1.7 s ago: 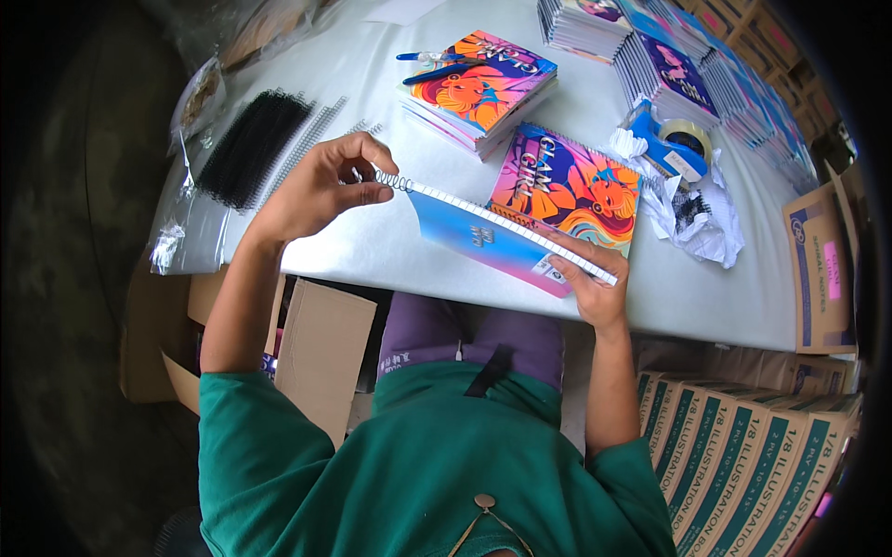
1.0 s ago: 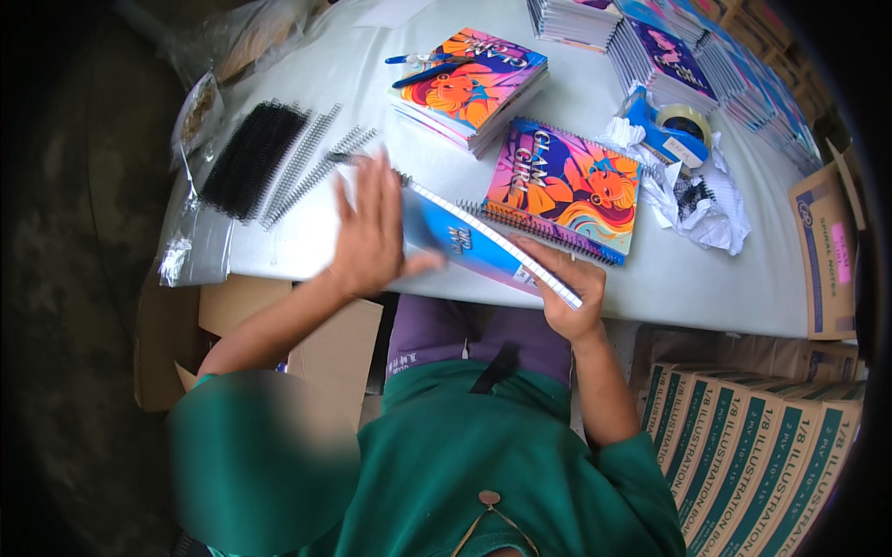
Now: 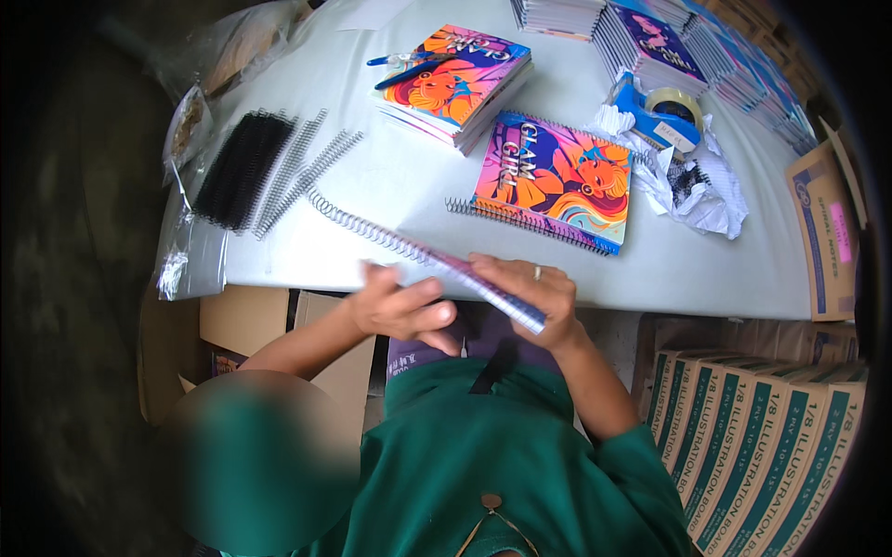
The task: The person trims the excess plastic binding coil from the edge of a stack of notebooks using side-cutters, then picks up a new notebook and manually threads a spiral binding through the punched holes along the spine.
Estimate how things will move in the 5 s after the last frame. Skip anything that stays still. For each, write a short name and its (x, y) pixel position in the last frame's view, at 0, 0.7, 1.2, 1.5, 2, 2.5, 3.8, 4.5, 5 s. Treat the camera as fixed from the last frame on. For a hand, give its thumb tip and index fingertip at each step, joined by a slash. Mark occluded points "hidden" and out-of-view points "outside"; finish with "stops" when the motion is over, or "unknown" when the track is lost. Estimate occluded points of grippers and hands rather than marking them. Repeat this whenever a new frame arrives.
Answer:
Glam Girl notebook: (467, 283) (449, 275) (465, 266) (487, 280) (489, 288) (538, 227) (554, 173) stops
Glam Girl notebook: (456, 75) (456, 75) (456, 75) (456, 75) (456, 75) (456, 75) (502, 97) (471, 235) (477, 229)
black spiral binding coil: (365, 228) (391, 235) (416, 204) (594, 169) (553, 250) hidden (522, 216) stops
black spiral binding coil: (309, 181) (309, 181) (309, 181) (309, 181) (309, 181) (309, 181) hidden (313, 168) (283, 163)
left hand: (439, 335)/(382, 255) (454, 338)/(401, 253) (491, 367)/(466, 281) (438, 281)/(453, 226) (470, 234)/(476, 219) (460, 206)/(453, 151) (339, 67)/(363, 52) (319, 166)/(308, 156) (268, 149)/(259, 149)
right hand: (493, 285)/(480, 261) (469, 288)/(457, 252) (471, 285)/(470, 232) (463, 284)/(466, 221) (492, 243)/(499, 227) (592, 218)/(622, 188) (620, 214)/(671, 172) (519, 255)/(513, 225) (530, 242)/(528, 210)

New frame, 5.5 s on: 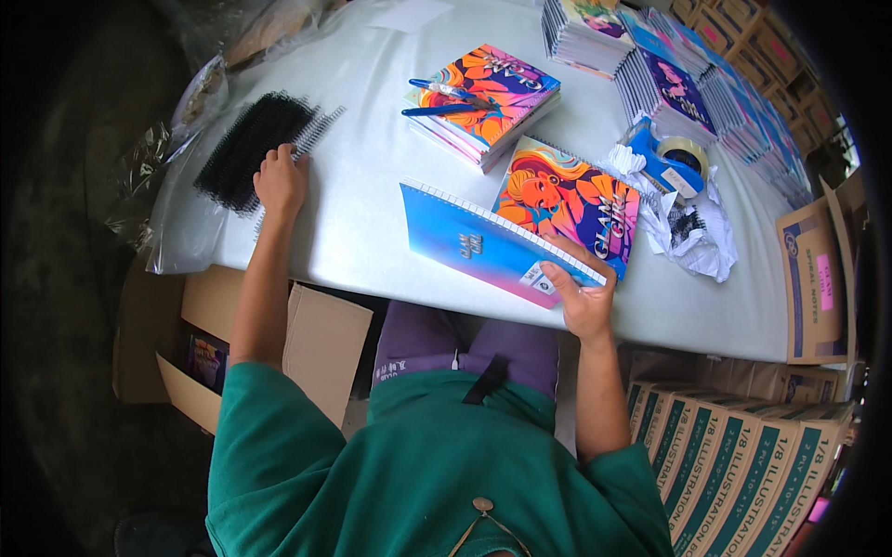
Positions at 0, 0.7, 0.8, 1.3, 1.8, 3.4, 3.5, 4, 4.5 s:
Glam Girl notebook: (491, 246) (493, 244) (493, 245) (493, 255) (486, 264) (476, 297) (460, 301) (456, 287) (465, 277)
black spiral binding coil: (295, 160) (392, 187) (394, 187) (394, 196) (390, 209) (376, 230) (320, 218) (383, 237) (414, 222)
left hand: (305, 156)/(292, 150) (380, 180)/(384, 204) (389, 181)/(384, 201) (391, 207)/(397, 181) (388, 216)/(402, 175) (420, 318)/(318, 221) (415, 324)/(354, 247) (448, 340)/(409, 259) (472, 381)/(479, 291)
right hand: (543, 269)/(545, 241) (541, 263)/(545, 233) (541, 265)/(544, 237) (541, 274)/(536, 250) (532, 284)/(522, 259) (492, 313)/(488, 292) (482, 314)/(478, 287) (474, 313)/(473, 281) (475, 294)/(474, 260)

